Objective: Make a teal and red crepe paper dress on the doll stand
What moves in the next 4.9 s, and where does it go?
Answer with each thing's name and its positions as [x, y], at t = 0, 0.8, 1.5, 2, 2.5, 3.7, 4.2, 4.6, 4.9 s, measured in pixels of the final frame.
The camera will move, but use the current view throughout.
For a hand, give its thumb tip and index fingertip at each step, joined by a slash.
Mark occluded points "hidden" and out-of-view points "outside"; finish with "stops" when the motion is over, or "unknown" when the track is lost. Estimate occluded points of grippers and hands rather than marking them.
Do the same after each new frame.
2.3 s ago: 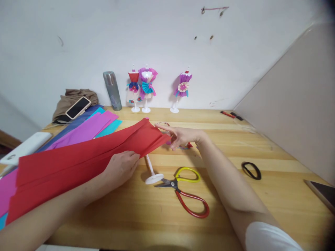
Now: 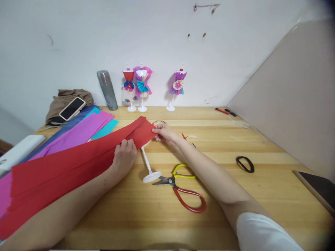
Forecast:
scissors with red and yellow handles: [179, 185] [179, 185] [196, 186] [165, 156] [151, 150] stops
left hand: [129, 147]/[131, 149] [125, 142]/[124, 142] [127, 144]/[128, 142] [129, 144]/[128, 144] [130, 142]/[129, 143] [132, 143]/[132, 144] stops
right hand: [149, 130]/[154, 132] [154, 134]/[162, 138] [200, 189]/[183, 178] [162, 146]/[153, 160] [142, 144]/[145, 154] [141, 142]/[143, 154] stops

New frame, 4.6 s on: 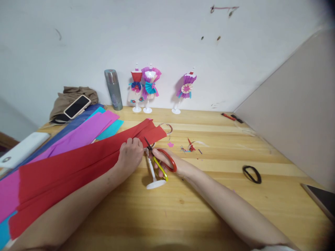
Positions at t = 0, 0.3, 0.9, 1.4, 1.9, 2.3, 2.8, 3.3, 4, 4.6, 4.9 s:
right hand: [148, 150]/[150, 158] [148, 149]/[149, 158] [148, 151]/[151, 159] [147, 153]/[153, 159] [148, 157]/[156, 164] [147, 154]/[153, 161] [149, 148]/[152, 159] [149, 145]/[151, 158] [151, 142]/[150, 157] stops

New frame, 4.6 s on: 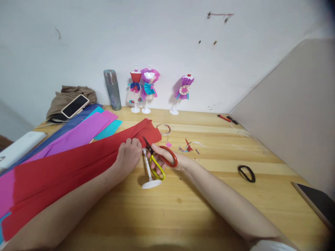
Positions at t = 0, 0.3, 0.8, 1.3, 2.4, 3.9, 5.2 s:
red crepe paper sheet: [81, 166] [80, 166] [80, 166] [81, 166] [81, 165] [81, 165] [102, 159]
scissors with red and yellow handles: [158, 155] [156, 154] [156, 153] [156, 155] [157, 153] [155, 151] [176, 141]
left hand: [136, 147]/[136, 147] [137, 147]/[137, 146] [136, 147]/[136, 147] [136, 147]/[136, 147] [137, 143]/[134, 145] [135, 145]/[135, 146] [139, 126]/[134, 127]
right hand: [149, 142]/[148, 157] [148, 140]/[147, 155] [145, 146]/[147, 155] [143, 147]/[149, 157] [148, 139]/[149, 155] [142, 141]/[147, 154] [166, 142]/[170, 146]

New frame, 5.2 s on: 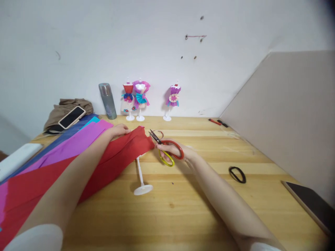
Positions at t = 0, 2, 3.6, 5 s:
red crepe paper sheet: [97, 167] [109, 166] [113, 168] [120, 166]
scissors with red and yellow handles: [165, 146] [170, 138] [194, 146] [194, 142]
left hand: [133, 133]/[129, 134] [130, 130]/[129, 127] [140, 127]/[146, 122] [146, 129]/[150, 121]
right hand: [155, 147]/[161, 151] [162, 143]/[155, 131] [191, 164]/[173, 147] [188, 157]/[176, 143]

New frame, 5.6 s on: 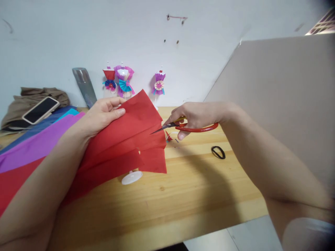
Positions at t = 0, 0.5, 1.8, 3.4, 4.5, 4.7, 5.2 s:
left hand: [130, 109]/[134, 105] [129, 109]/[133, 104] [129, 110]/[134, 105] [129, 113]/[128, 112] stops
right hand: [176, 139]/[163, 131] [177, 139]/[164, 130] [175, 136]/[168, 132] [175, 133]/[169, 126] [175, 132]/[170, 130] [177, 135]/[171, 130] [175, 134]/[172, 129]

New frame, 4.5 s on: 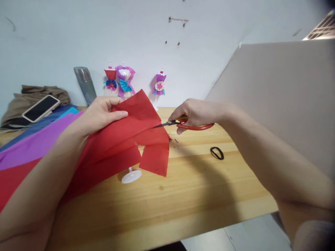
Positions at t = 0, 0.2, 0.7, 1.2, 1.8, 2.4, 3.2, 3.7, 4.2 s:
scissors with red and yellow handles: [181, 123] [181, 124] [182, 124] [187, 123] [185, 121] [180, 124] [172, 127] [170, 126] [169, 127]
right hand: [175, 132]/[170, 130] [177, 135]/[171, 130] [175, 135]/[172, 129] [178, 136]/[176, 129] [176, 134]/[178, 128] [174, 136]/[169, 130] [167, 137]/[162, 135] [165, 137]/[161, 135] [163, 136]/[162, 134]

